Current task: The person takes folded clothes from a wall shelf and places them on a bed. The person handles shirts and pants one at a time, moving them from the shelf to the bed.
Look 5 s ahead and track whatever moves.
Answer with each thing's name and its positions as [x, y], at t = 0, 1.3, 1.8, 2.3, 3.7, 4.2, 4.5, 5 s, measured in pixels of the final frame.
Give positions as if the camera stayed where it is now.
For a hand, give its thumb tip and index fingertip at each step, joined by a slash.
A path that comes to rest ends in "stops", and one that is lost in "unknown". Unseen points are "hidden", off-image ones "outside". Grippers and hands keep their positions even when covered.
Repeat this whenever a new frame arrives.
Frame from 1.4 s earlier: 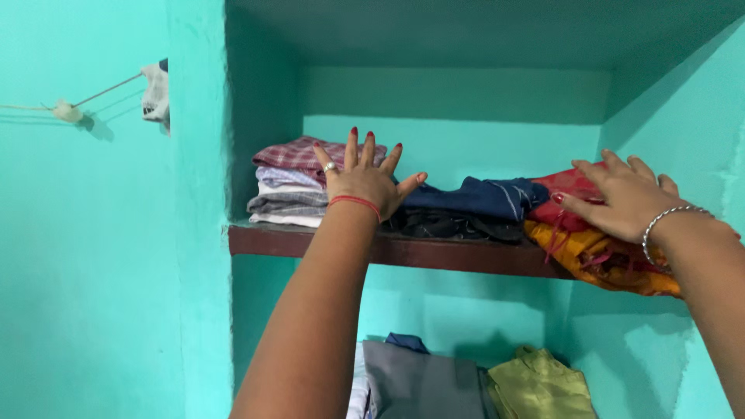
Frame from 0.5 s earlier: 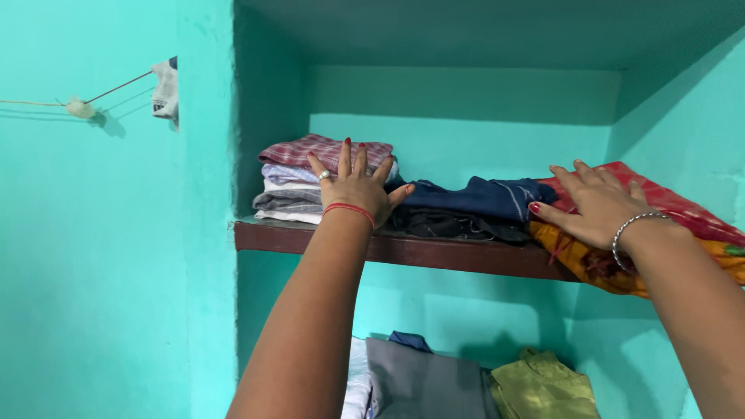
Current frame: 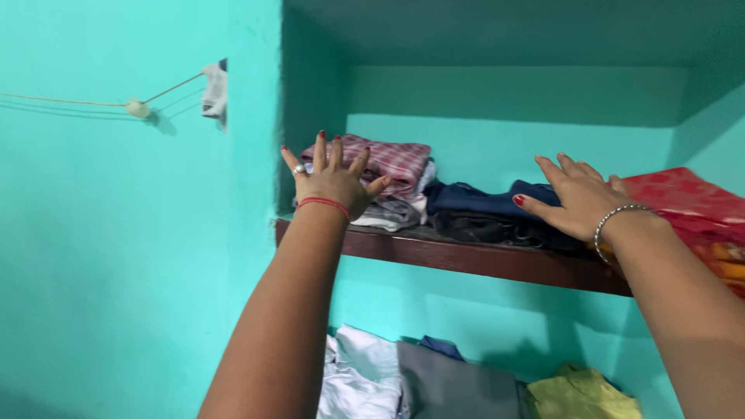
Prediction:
left hand: [389, 181]/[364, 149] [567, 225]/[538, 184] [468, 349]/[463, 298] [330, 381]/[324, 342] [457, 408]/[447, 366] outside/[227, 386] outside outside
right hand: [519, 202]/[541, 160] [733, 259]/outside [591, 354]/[647, 328] [408, 390]/[424, 361] outside [385, 388]/[393, 355] [239, 401]/[261, 359] outside

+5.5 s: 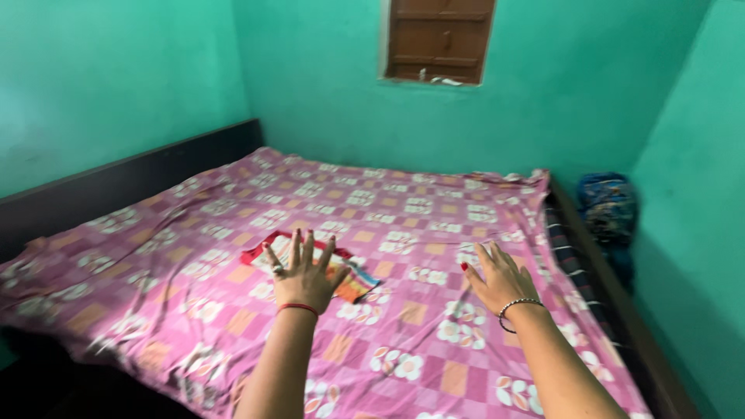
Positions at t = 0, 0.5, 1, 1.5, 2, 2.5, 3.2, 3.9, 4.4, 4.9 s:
left hand: [348, 269]/[331, 236] [257, 224]/[244, 199] [434, 233]/[427, 207] [479, 239]/[472, 210] [349, 225]/[340, 195] [390, 222]/[377, 189] [711, 298]/[681, 240] outside outside unknown
right hand: [466, 269]/[480, 244] [361, 235]/[376, 207] [532, 262]/[563, 240] [605, 291]/[643, 269] [464, 254]/[485, 224] [543, 262]/[575, 230] outside unknown

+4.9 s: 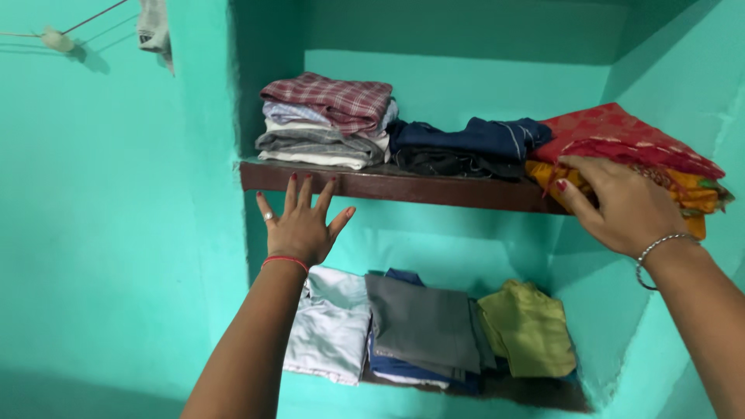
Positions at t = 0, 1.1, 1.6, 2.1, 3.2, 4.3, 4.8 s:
maroon plaid folded garment: [331, 100] [331, 100] [331, 100] [331, 100] [353, 92] [358, 109] [367, 109]
left hand: [352, 211]/[332, 178] [373, 141]/[367, 108] [372, 138]/[365, 112] [539, 147]/[526, 148] [350, 89]/[345, 90] [301, 73]/[301, 81] [304, 76]/[312, 80]
right hand: [567, 189]/[572, 161] [442, 154]/[446, 135] [460, 164]/[459, 134] [668, 133]/[681, 130] [408, 78]/[393, 101] [388, 94]/[376, 94] [405, 78]/[386, 86]

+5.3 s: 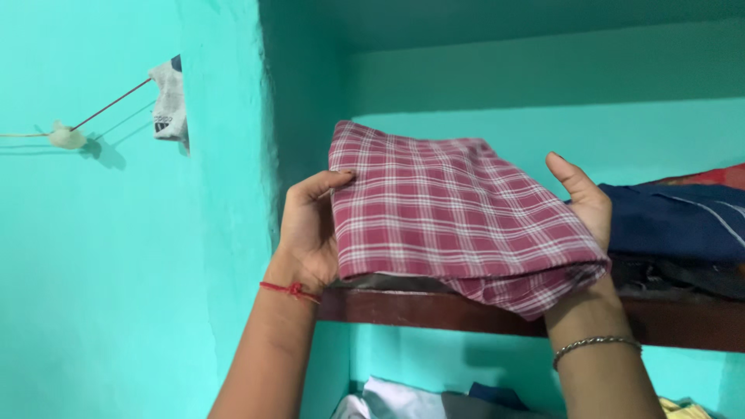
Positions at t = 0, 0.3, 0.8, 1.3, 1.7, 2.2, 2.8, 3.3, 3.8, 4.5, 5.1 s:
maroon plaid folded garment: [454, 219] [434, 233] [346, 355] outside hidden hidden hidden outside outside outside outside
left hand: [349, 176]/[378, 174] [357, 216]/[381, 203] [207, 399]/[224, 386] unknown
right hand: [552, 161]/[512, 167] [526, 182]/[502, 184] [432, 280]/[408, 276] outside outside outside outside outside outside outside outside

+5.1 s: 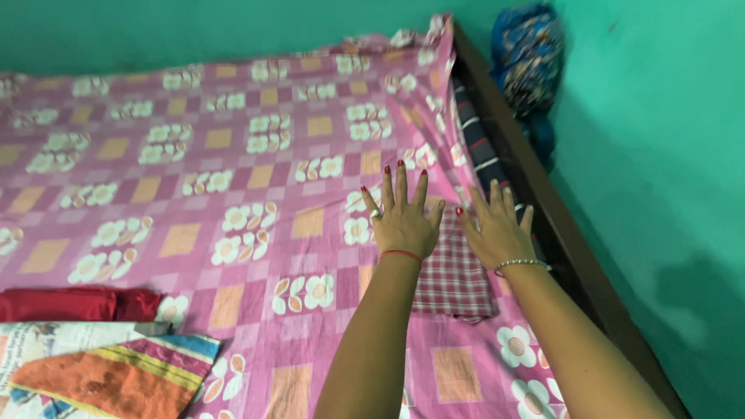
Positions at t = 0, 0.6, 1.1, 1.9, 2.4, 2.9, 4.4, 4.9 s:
left hand: [440, 203]/[422, 171] [737, 109]/[678, 22] unknown
right hand: [460, 216]/[472, 185] outside unknown

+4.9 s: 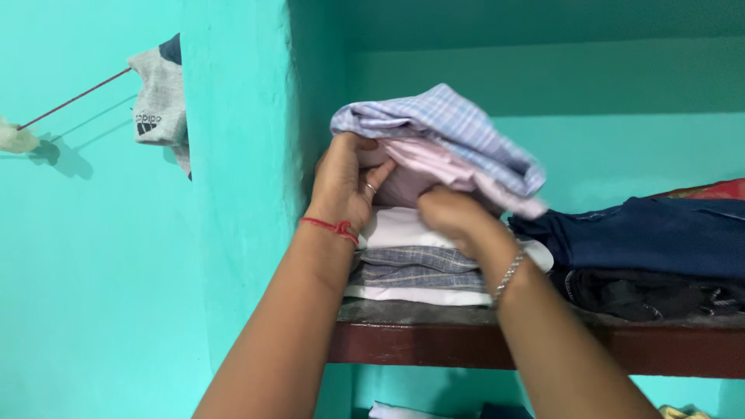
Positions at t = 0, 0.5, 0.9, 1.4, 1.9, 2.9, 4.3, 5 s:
folded blue checked and pink shirts: [440, 144] [461, 177] [464, 204] [494, 250] [417, 341] hidden hidden hidden
left hand: [371, 139]/[374, 135] [342, 143]/[388, 147] [350, 194]/[380, 182] [365, 233]/[409, 227] outside/[184, 355] unknown
right hand: [420, 206]/[421, 202] [550, 167]/[502, 157] [556, 172]/[518, 161] [574, 224]/[566, 225] [533, 274]/[533, 276] unknown

